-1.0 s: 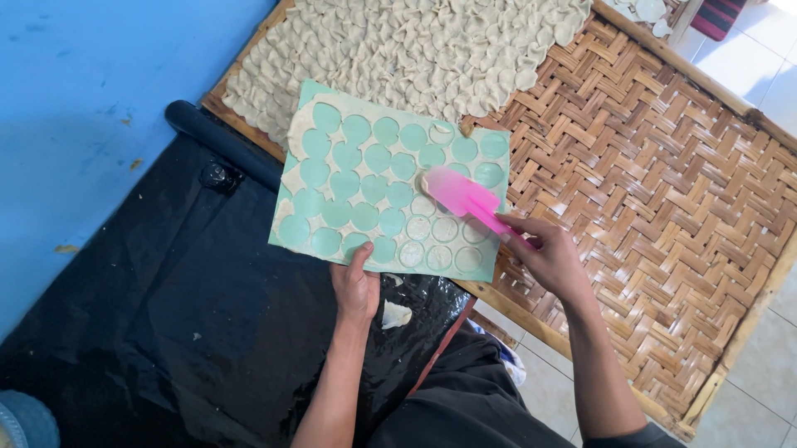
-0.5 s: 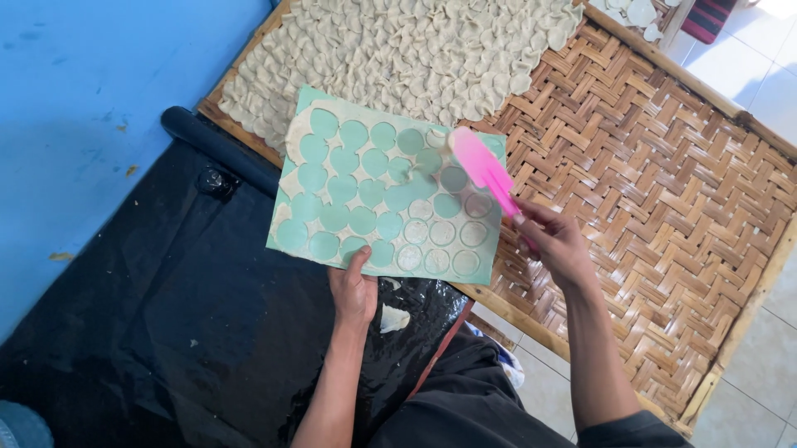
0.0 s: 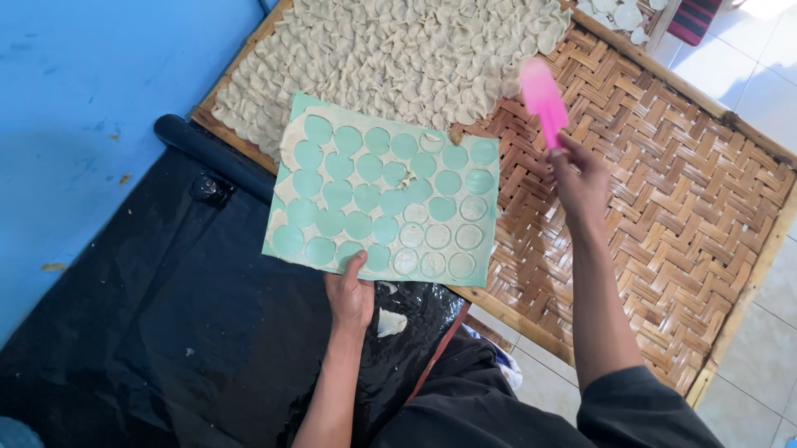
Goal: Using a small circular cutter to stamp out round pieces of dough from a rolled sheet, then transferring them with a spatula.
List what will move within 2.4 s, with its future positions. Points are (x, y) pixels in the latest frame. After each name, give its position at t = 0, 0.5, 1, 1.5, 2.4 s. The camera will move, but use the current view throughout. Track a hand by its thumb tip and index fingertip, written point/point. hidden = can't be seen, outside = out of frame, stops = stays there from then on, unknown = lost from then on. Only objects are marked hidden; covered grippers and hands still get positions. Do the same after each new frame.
pink plastic spatula: (545, 105) (565, 88) (552, 113) (519, 210) (503, 191)
right hand: (553, 155)/(556, 137) (567, 128)/(576, 111) (573, 152)/(577, 133) (547, 250)/(546, 228) (536, 227)/(530, 207)

